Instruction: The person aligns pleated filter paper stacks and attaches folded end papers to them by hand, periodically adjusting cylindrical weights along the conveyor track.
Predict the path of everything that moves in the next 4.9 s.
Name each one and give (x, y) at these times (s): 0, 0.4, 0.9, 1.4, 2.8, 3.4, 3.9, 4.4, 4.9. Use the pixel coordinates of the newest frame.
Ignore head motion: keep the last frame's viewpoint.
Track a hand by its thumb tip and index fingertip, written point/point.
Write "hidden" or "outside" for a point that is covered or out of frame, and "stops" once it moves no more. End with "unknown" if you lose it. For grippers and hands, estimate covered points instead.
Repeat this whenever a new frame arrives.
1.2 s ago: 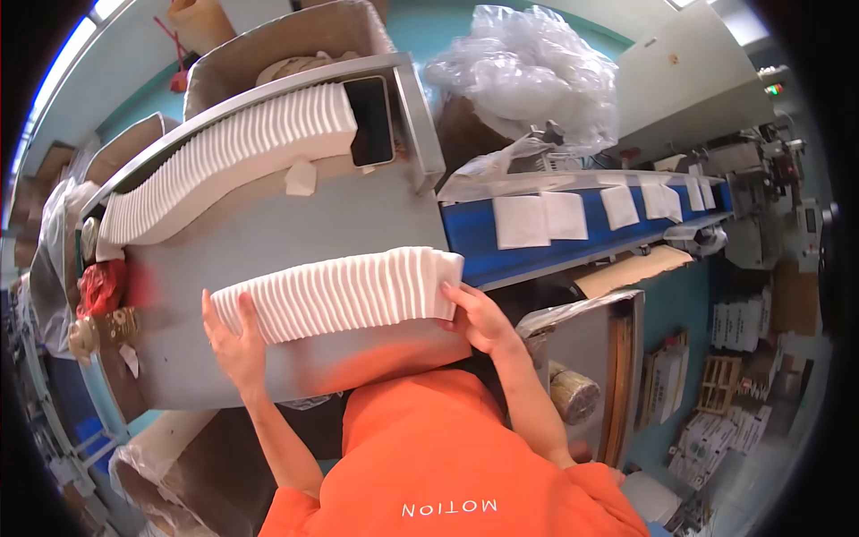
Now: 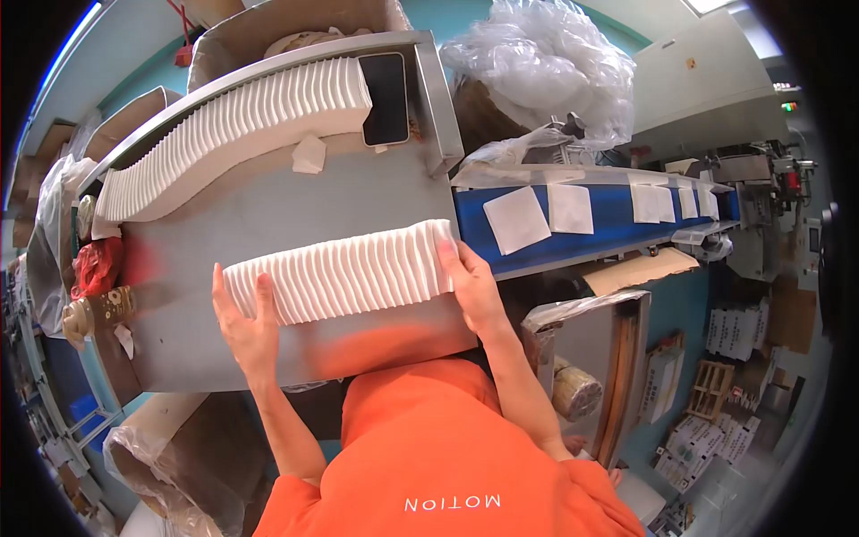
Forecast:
short row of folded white papers: (341, 275) (346, 273) (349, 273) (353, 271) (350, 263) (356, 265) stops
folded white paper: hidden hidden hidden hidden (559, 213) (477, 224) hidden hidden hidden
folded white paper: hidden hidden hidden hidden hidden (555, 211) (468, 236) hidden hidden
folded white paper: hidden hidden hidden hidden hidden (611, 207) (611, 207) (463, 232) hidden
left hand: (263, 274)/(217, 265) (264, 275)/(220, 264) (272, 277)/(227, 264) (277, 279)/(232, 262) (277, 277)/(236, 256) (296, 277)/(252, 252) (297, 276)/(253, 254) (300, 275)/(256, 251) (312, 273)/(265, 248)
right hand: (443, 248)/(435, 242) (460, 249)/(448, 250) (463, 244)/(455, 241) (457, 249)/(452, 244) (457, 261)/(445, 258) (486, 247)/(474, 241) (471, 252)/(460, 252) (469, 248)/(457, 243) (437, 258)/(419, 259)

